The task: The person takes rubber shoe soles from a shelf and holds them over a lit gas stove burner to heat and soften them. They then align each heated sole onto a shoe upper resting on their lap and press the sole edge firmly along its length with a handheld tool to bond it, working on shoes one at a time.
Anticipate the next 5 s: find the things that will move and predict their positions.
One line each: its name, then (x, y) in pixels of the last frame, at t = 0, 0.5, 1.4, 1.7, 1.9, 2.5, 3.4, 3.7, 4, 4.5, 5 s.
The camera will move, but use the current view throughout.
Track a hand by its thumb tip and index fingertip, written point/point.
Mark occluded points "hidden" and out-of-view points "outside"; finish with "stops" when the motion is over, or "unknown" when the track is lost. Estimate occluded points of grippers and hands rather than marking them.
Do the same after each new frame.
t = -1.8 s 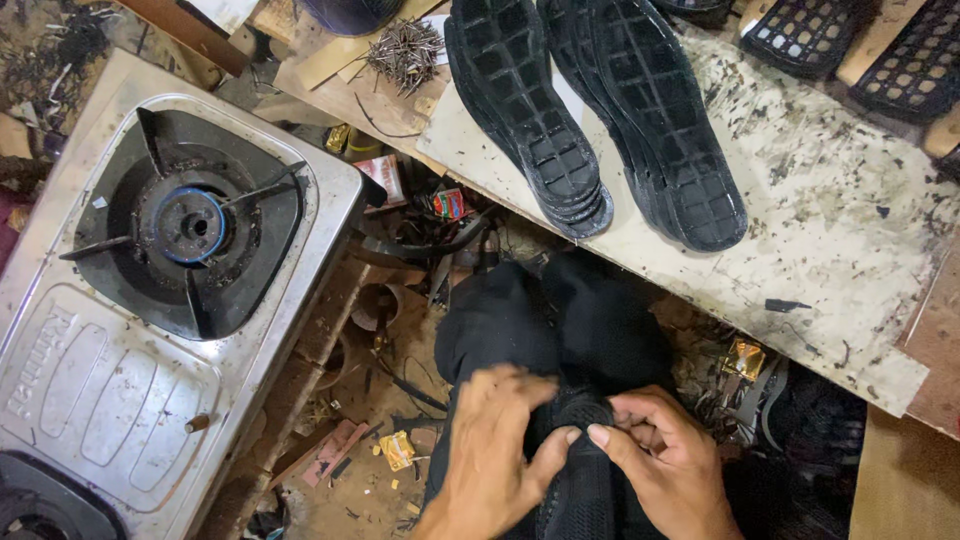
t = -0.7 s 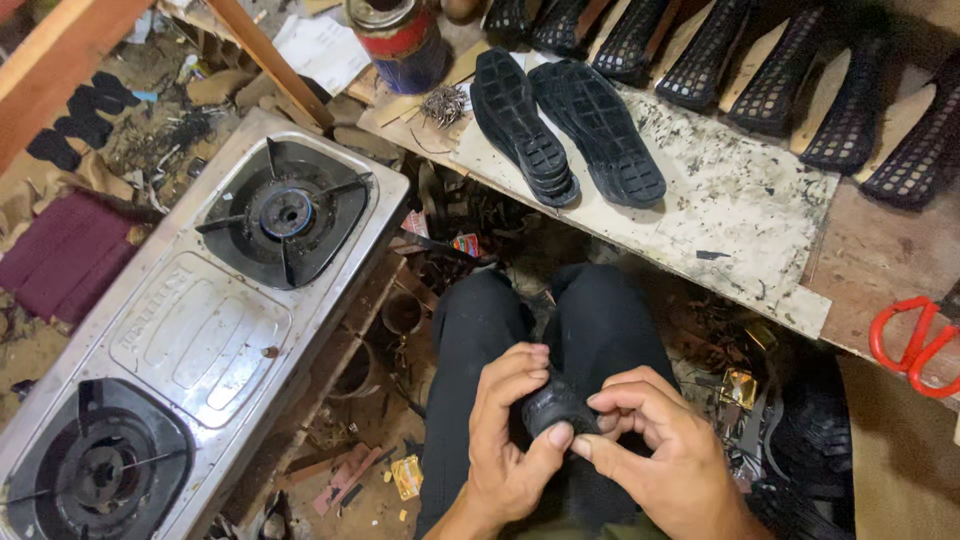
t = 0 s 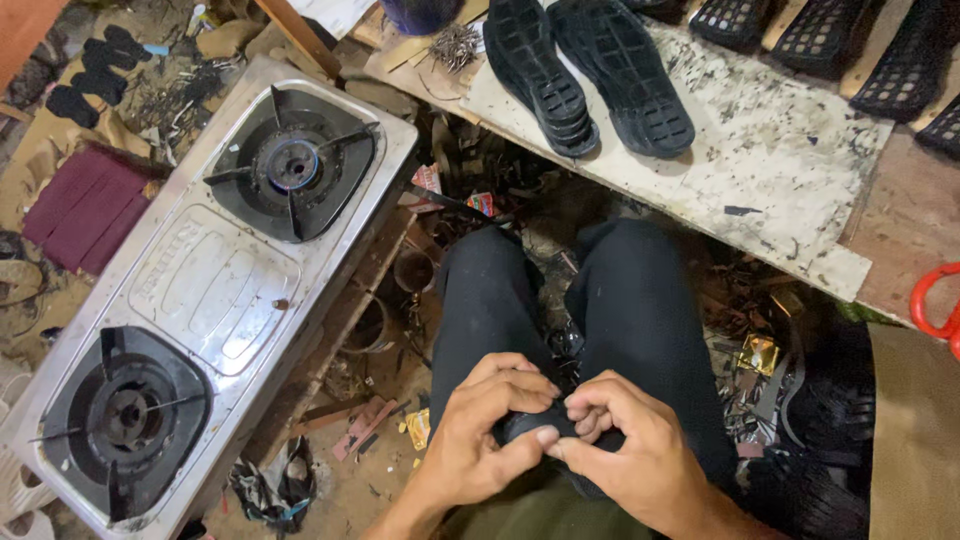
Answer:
black mesh shoe with rubber sole on wooden last: (543, 429) (515, 459) (529, 460) (531, 463) (528, 460) (577, 466) (577, 506) (560, 433) (546, 469) (556, 467) (564, 469)
left hand: (544, 438)/(537, 406) (493, 484)/(494, 440) (516, 490)/(505, 461) (511, 488)/(500, 458) (514, 495)/(502, 463) (574, 502)/(568, 432) outside/(577, 482) (547, 477)/(526, 405) (483, 494)/(487, 432) (536, 510)/(541, 455) (553, 510)/(553, 468)
right hand: (559, 448)/(573, 415) (543, 481)/(555, 456) (545, 479)/(570, 459) (559, 482)/(581, 468) (555, 474)/(577, 456) (599, 492)/(601, 440) (619, 521)/(614, 480) (646, 464)/(613, 399) (606, 499)/(591, 443) (581, 501)/(593, 475) (577, 493)/(593, 456)

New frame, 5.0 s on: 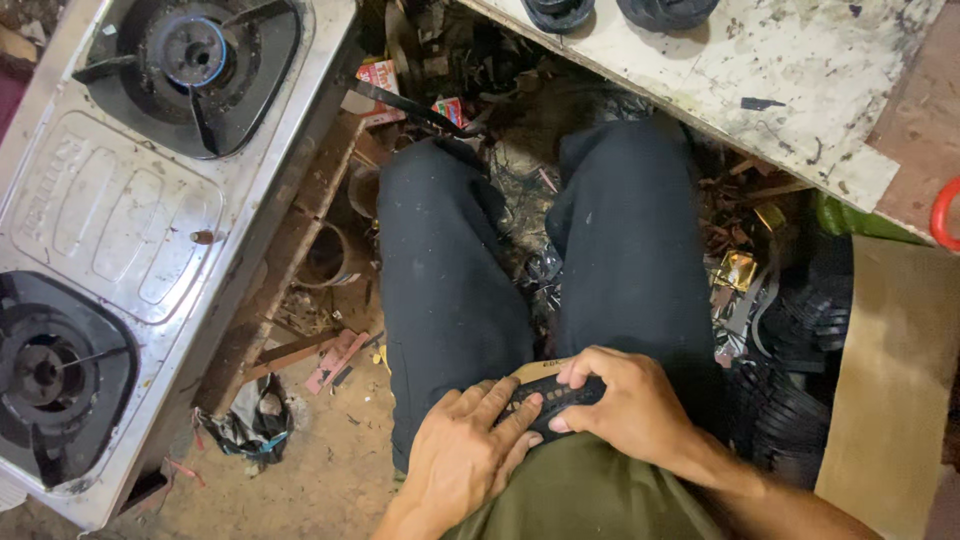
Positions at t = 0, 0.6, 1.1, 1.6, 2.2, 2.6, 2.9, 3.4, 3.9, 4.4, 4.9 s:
black mesh shoe with rubber sole on wooden last: (546, 399) (526, 419) (437, 352) (551, 399) (558, 391) (558, 383) (568, 356) (565, 338) (574, 327) (610, 323) (654, 474)
cobbler's hammer with white handle: hidden hidden outside outside (711, 448) (696, 423) (692, 377) (682, 349) (678, 275) (773, 350) (867, 477)
left hand: (535, 442)/(534, 400) (465, 447)/(476, 387) (364, 277)/(410, 274) (533, 250)/(559, 246) (553, 246)/(572, 237) (562, 244)/(570, 226) (570, 235)/(571, 216) (574, 236)/(567, 222) (599, 256)/(565, 221) (643, 364)/(636, 272) (671, 503)/(696, 406)
right hand: (560, 422)/(577, 383) (599, 408)/(592, 384) (833, 363)/(842, 337) outside (640, 448)/(638, 412) (639, 422)/(633, 389) (637, 381)/(634, 360) (644, 360)/(634, 341) (631, 268)/(620, 269) (690, 367)/(685, 321) (734, 467)/(709, 429)

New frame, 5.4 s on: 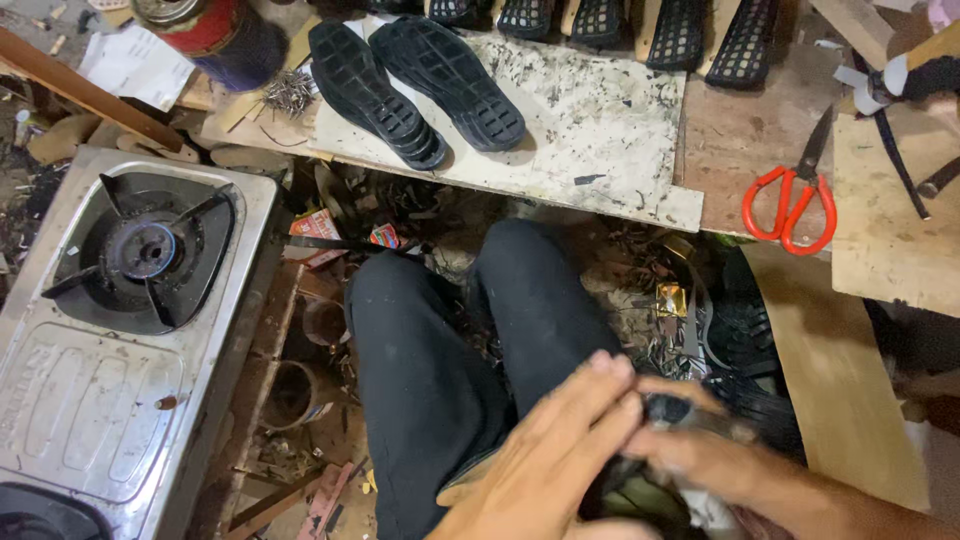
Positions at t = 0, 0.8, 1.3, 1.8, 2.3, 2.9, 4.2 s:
black mesh shoe with rubber sole on wooden last: (477, 480) (486, 352) (495, 362) (499, 367) (496, 357) (502, 375) (492, 324)
cobbler's hammer with white handle: (678, 428) (611, 440) (599, 390) (602, 373) (585, 334) (611, 365) (596, 304)
left hand: (617, 534)/(592, 400) (476, 363)/(508, 361) (481, 377)/(529, 373) (484, 386)/(533, 383) (488, 378)/(535, 376) (491, 306)/(482, 298) (503, 312)/(481, 286)
right hand: (625, 428)/(609, 391) (568, 447)/(562, 414) (559, 394)/(557, 381) (565, 379)/(563, 364) (543, 324)/(547, 334) (581, 345)/(564, 341) (553, 307)/(539, 301)

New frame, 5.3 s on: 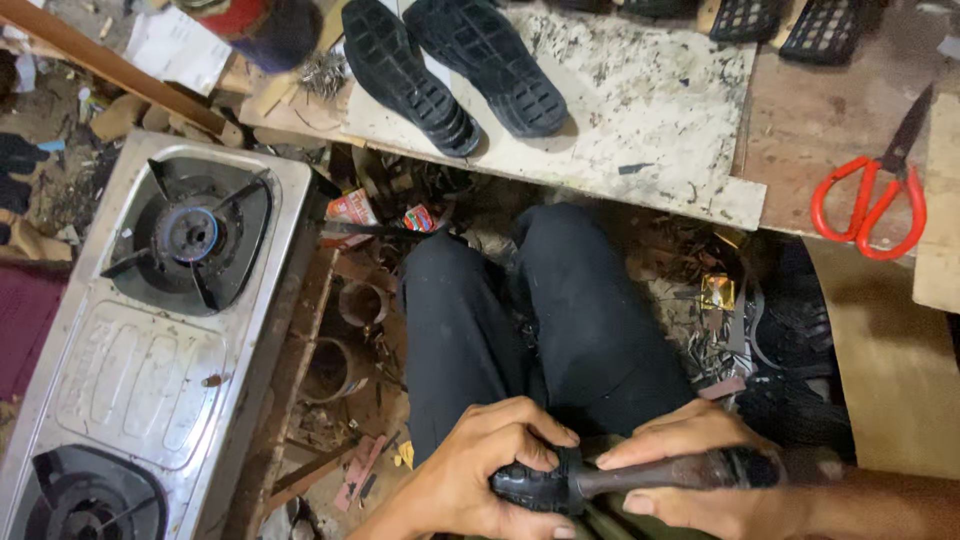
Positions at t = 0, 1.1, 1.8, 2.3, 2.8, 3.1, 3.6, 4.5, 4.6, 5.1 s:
black mesh shoe with rubber sole on wooden last: (537, 486) (534, 366) (541, 366) (532, 360) (534, 352) (535, 359) (516, 343) (500, 273) (486, 283) (511, 280)
cobbler's hammer with white handle: (705, 472) (675, 427) (636, 361) (635, 374) (610, 350) (611, 339) (637, 376) (515, 309) (576, 299) (809, 350)
left hand: (562, 530)/(539, 459) (511, 374)/(552, 372) (532, 381)/(542, 369) (519, 371)/(561, 374) (521, 370)/(557, 367) (523, 375)/(557, 374) (465, 376)/(450, 314) (414, 271)/(426, 270) (415, 270)/(425, 269) (423, 276)/(434, 277)
right hand: (645, 506)/(618, 463) (647, 443)/(627, 407) (615, 398)/(599, 387) (618, 387)/(605, 382) (587, 357)/(596, 383) (581, 326)/(604, 365) (623, 423)/(630, 365) (554, 347)/(556, 308) (587, 350)/(587, 316) (712, 380)/(695, 347)

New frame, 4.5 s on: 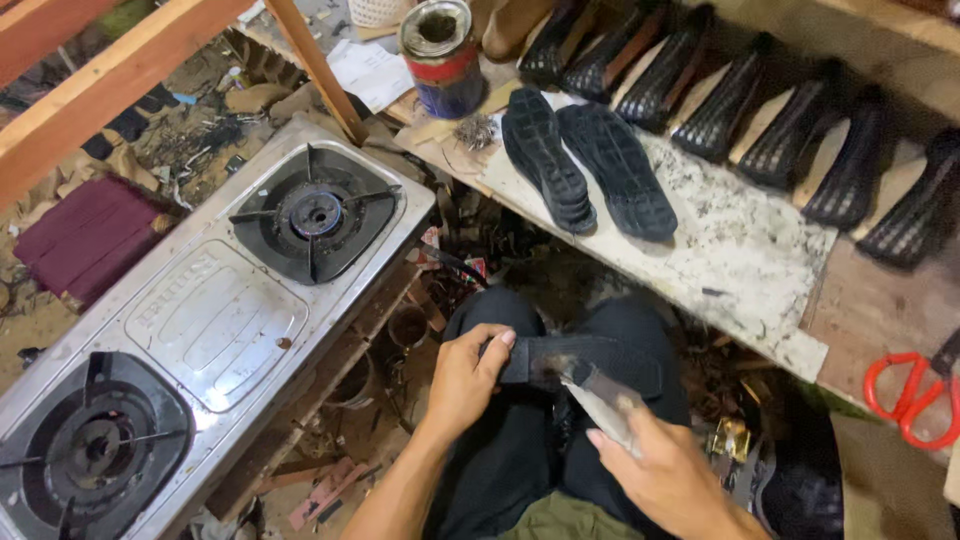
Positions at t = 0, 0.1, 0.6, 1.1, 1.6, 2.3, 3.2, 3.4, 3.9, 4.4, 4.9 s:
black mesh shoe with rubber sole on wooden last: (578, 364) (563, 368) (587, 373) (612, 374) (620, 380) (581, 428) (614, 479) (605, 480) (610, 468) (605, 484) (594, 510)
cobbler's hammer with white handle: (597, 402) (672, 414) (884, 527) (863, 492) outside (845, 348) (864, 383) stops
left hand: (506, 335)/(509, 338) (507, 335)/(509, 337) (511, 343)/(513, 346) (566, 418)/(576, 321) (564, 419)/(581, 324) (579, 454)/(565, 380) (581, 421)/(565, 357) (569, 430)/(554, 365) (542, 463)/(553, 399) (535, 480)/(544, 433) (535, 513)/(556, 443)
right hand: (604, 448)/(611, 413) (645, 462)/(648, 431) (768, 530)/(756, 494) (743, 490)/(736, 466) (731, 509)/(741, 497) (837, 392)/(874, 368) (643, 520)/(607, 441) (633, 523)/(595, 440) (630, 515)/(646, 469) (636, 520)/(624, 502) outside/(621, 519)

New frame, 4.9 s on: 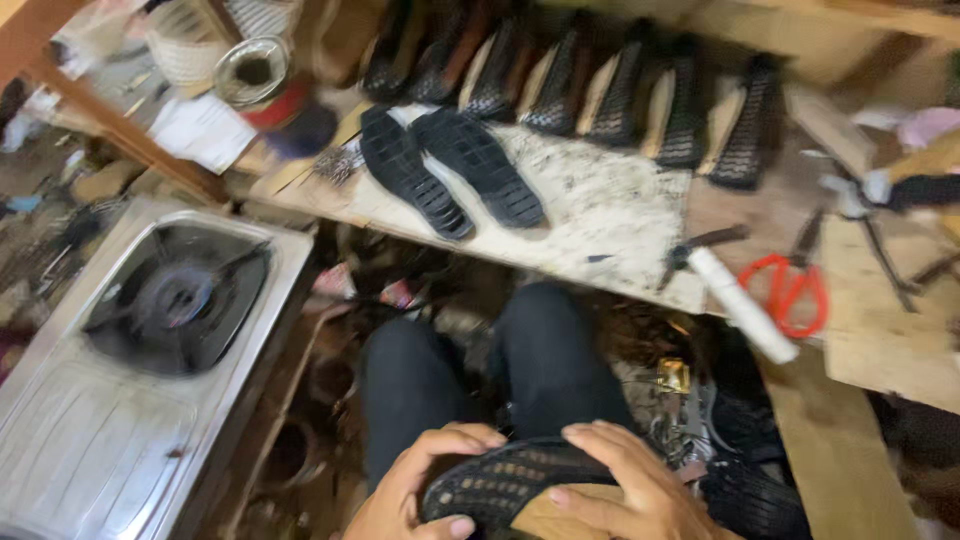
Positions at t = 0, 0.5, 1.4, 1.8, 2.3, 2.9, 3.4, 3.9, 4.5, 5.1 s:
black mesh shoe with rubber sole on wooden last: (525, 488) (847, 167) (831, 110) (804, 118) (804, 118) hidden hidden hidden hidden hidden
black mesh shoe upper on wooden last: (742, 123) (742, 123) (742, 123) (746, 128) (617, 286) (405, 329) (51, 238) (83, 247) (44, 229) (312, 404)
left hand: (469, 512)/(476, 436) (434, 387)/(435, 365) (444, 365)/(446, 351) (437, 373)/(444, 363) (488, 381)/(480, 342) (367, 360)/(348, 327) (372, 361)/(368, 340) (354, 351)/(355, 331) (380, 350)/(384, 336) (222, 438)/(246, 366)
right hand: (585, 512)/(557, 485) (816, 209)/(863, 155) (814, 105)/(863, 60) (743, 123)/(787, 98) (686, 283)/(657, 257) (428, 320)/(424, 283) (76, 227)/(68, 211) (86, 225)/(83, 208) (69, 202)/(40, 190) (322, 348)/(313, 346)

